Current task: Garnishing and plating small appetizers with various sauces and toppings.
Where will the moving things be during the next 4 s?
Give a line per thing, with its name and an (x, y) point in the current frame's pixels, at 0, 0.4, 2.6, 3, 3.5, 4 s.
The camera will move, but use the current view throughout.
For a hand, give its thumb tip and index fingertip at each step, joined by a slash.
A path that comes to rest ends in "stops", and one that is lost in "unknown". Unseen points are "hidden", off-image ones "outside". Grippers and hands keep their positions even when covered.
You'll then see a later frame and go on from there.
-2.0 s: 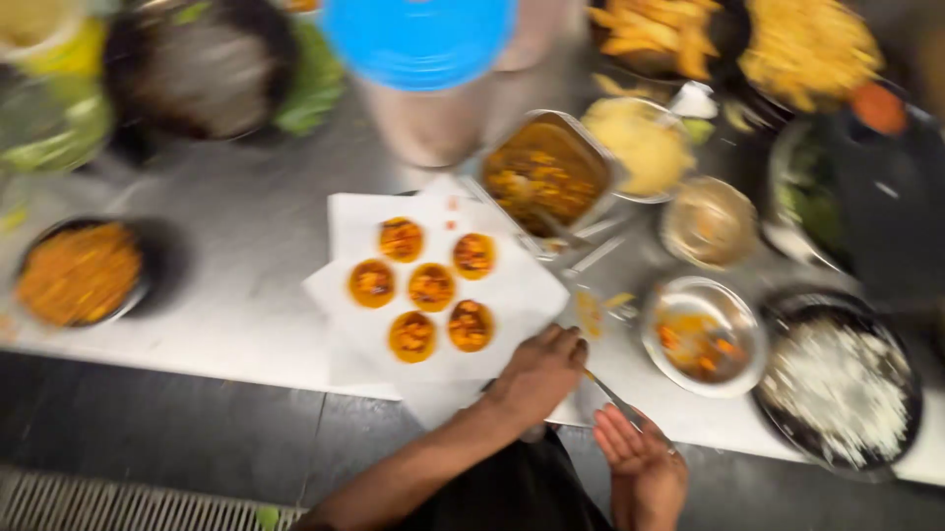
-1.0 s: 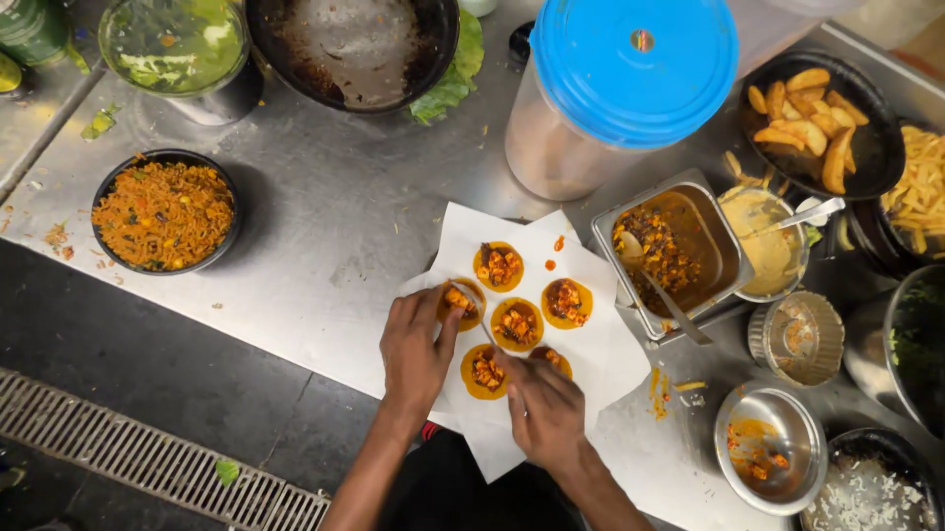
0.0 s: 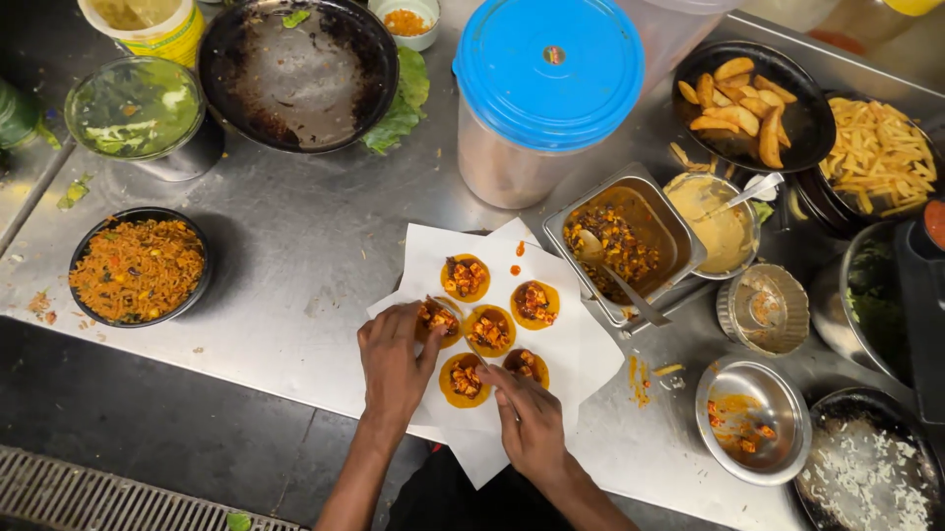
small metal filling spoon: (455, 330) (464, 327) (765, 478) stops
right hand: (497, 385)/(491, 361) (497, 386)/(487, 360) outside/(587, 502) (572, 469)/(555, 460) (536, 467)/(522, 463) (514, 499)/(493, 478)

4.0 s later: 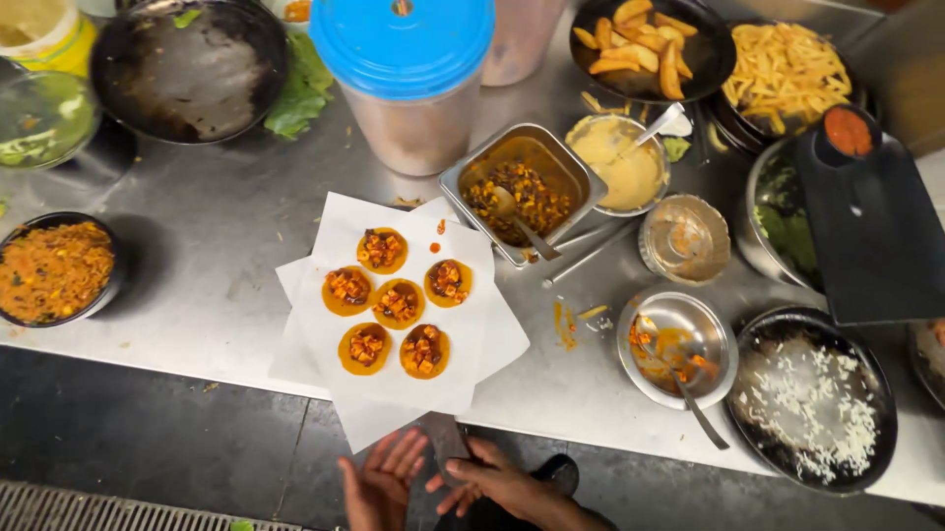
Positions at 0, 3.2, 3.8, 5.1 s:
paper-lined serving board with six appetizers: (399, 307) outside outside outside
left hand: (338, 456)/(394, 428) (888, 335)/(867, 299) outside/(925, 290) outside/(935, 300)
right hand: (454, 460)/(439, 444) outside outside outside

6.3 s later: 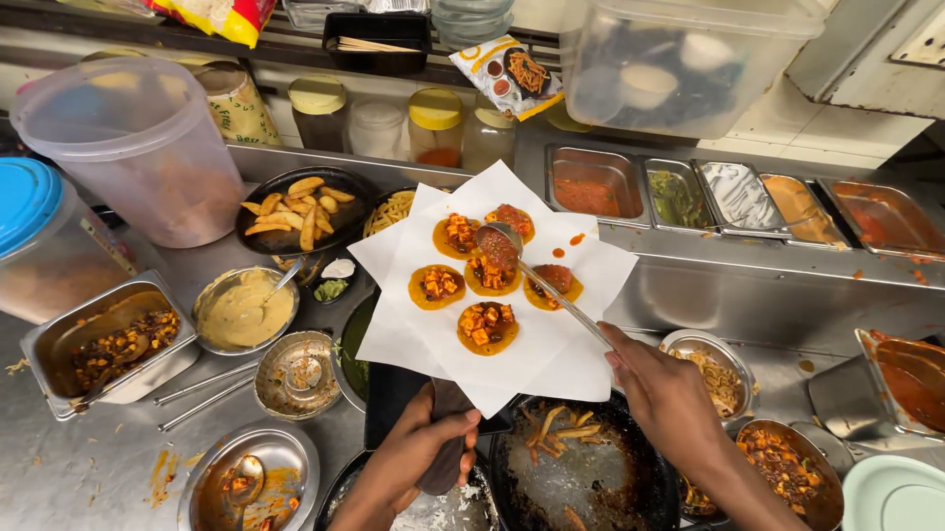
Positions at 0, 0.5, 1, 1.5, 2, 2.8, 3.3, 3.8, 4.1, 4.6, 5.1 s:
steel salsa ladle: (549, 289) (569, 285) (548, 339) (560, 335) (656, 190) (639, 214) (524, 289) (509, 296) (520, 288) (520, 244) (524, 243)
right hand: (619, 367)/(607, 323) (631, 340)/(609, 322) (632, 431)/(622, 384) (632, 416)/(623, 374) (713, 253)/(694, 241) (693, 262)/(676, 252) (580, 343)/(566, 313) (580, 353)/(563, 310) (590, 335)/(572, 311) (577, 299)/(569, 261) (580, 299)/(570, 260)

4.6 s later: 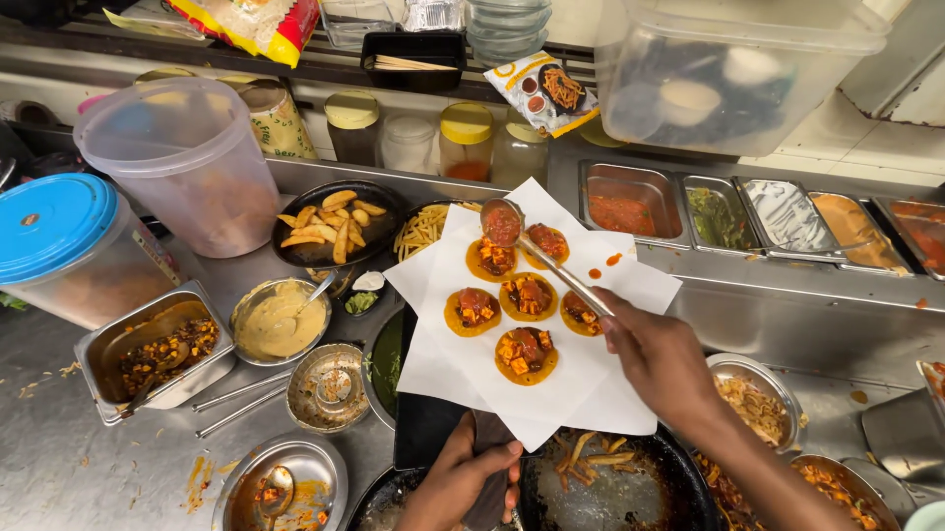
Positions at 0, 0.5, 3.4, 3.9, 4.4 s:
steel salsa ladle: (549, 263) (554, 261) (658, 232) stops
metal cream spoon: hidden hidden (842, 217) (822, 227) (711, 270)
right hand: (610, 324)/(602, 283) (613, 323)/(603, 282) (907, 233)/(901, 233) (897, 243)/(895, 246) (798, 262)/(785, 263)

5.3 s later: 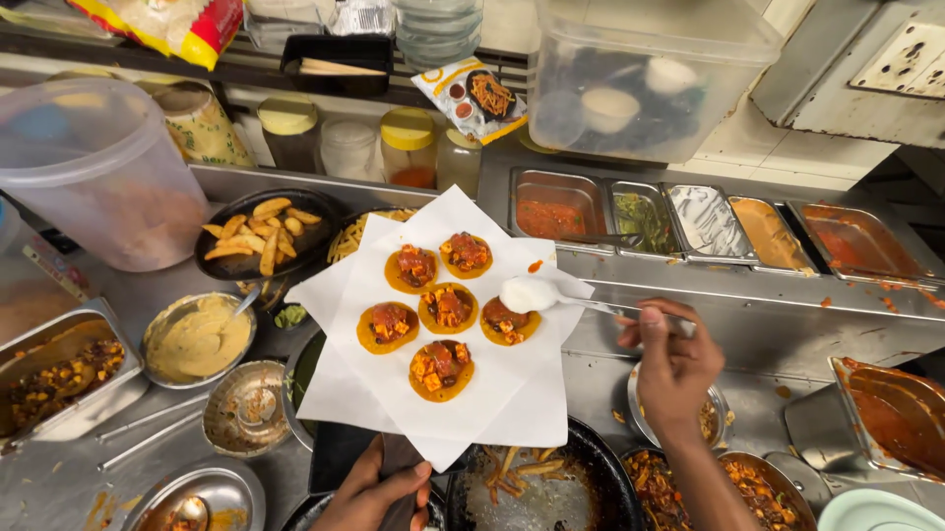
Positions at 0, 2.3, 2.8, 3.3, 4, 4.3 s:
metal cream spoon: (588, 304) (722, 221) (734, 230) (596, 255) (502, 298) (501, 302)
right hand: (650, 313)/(644, 307) (768, 211)/(760, 214) (794, 246)/(788, 243) (668, 251)/(657, 246) (549, 327)/(543, 316) (557, 329)/(551, 321)

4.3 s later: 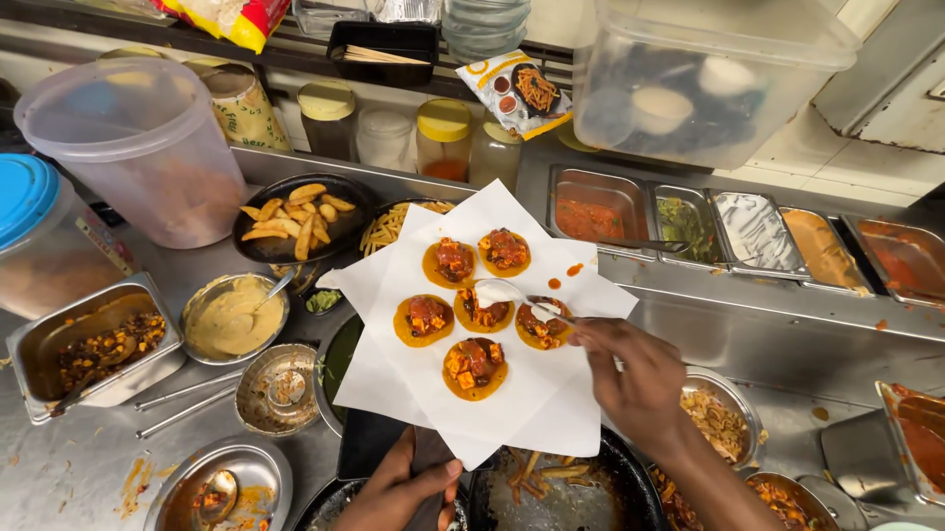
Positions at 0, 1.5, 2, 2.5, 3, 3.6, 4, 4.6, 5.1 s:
metal cream spoon: (539, 307) hidden (799, 251) (617, 230) (577, 223) (577, 226) (580, 216) (504, 236) (509, 237)
right hand: (596, 339)/(591, 330) (773, 218)/(774, 219) (862, 275)/(861, 268) (684, 223)/(676, 222) (623, 225)/(617, 222) (631, 227)/(625, 223) (637, 215)/(631, 211) (557, 243)/(556, 235) (550, 256)/(546, 249)

